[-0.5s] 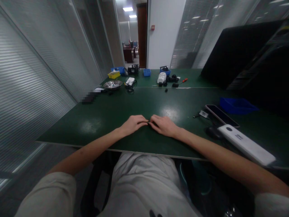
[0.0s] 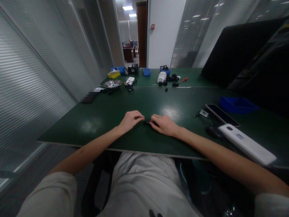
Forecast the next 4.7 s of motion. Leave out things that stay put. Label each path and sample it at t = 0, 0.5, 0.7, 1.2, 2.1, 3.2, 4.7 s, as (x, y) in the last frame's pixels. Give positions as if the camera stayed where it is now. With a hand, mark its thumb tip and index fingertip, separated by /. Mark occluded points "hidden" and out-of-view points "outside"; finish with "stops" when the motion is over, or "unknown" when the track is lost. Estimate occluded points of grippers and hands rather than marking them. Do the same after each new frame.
small black plastic part: (147, 122) (147, 122) (147, 123) (147, 122) (104, 109) hidden hidden
left hand: (144, 119)/(145, 119) (143, 120)/(148, 120) (147, 126)/(149, 123) (145, 124)/(149, 121) (103, 111)/(104, 109) (78, 110)/(77, 109) (79, 110)/(78, 109)

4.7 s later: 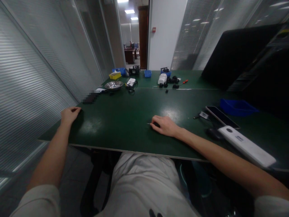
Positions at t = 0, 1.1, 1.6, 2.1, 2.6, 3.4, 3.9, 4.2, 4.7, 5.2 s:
small black plastic part: hidden hidden hidden (83, 110) (88, 109) (145, 124) (147, 125) stops
left hand: (81, 110)/(80, 109) (83, 110)/(80, 110) (84, 110)/(80, 110) (83, 110)/(80, 111) (89, 110)/(87, 110) (145, 126)/(144, 123) (146, 126)/(146, 123) stops

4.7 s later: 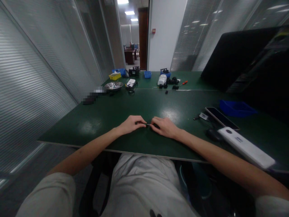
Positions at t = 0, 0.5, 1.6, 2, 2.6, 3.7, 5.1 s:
left hand: (146, 127)/(147, 125) (146, 127)/(147, 125) (147, 126)/(147, 125) (143, 121)/(143, 120) (143, 124)/(143, 123) (81, 111)/(80, 110) (78, 111)/(77, 110)

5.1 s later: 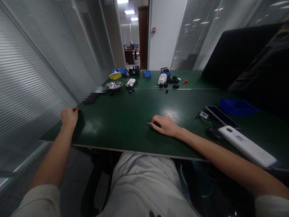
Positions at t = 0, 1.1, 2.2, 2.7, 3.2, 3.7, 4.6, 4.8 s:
small black plastic part: hidden (90, 108) (149, 121) stops
left hand: (79, 110)/(78, 109) (91, 109)/(88, 108) (147, 124)/(150, 120) (148, 123)/(149, 122) (147, 121)/(150, 120) (149, 123)/(152, 122) (145, 121)/(150, 118) (148, 124)/(151, 121)

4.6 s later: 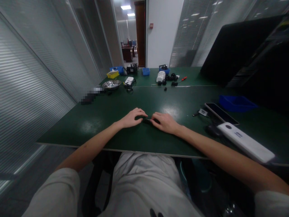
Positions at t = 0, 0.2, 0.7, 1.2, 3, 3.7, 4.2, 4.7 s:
small black plastic part: (147, 121) (148, 121) (142, 114) hidden hidden hidden hidden hidden
left hand: (144, 120)/(149, 117) (147, 123)/(149, 120) (141, 115)/(142, 113) (94, 103)/(93, 101) (89, 103)/(88, 102) stops

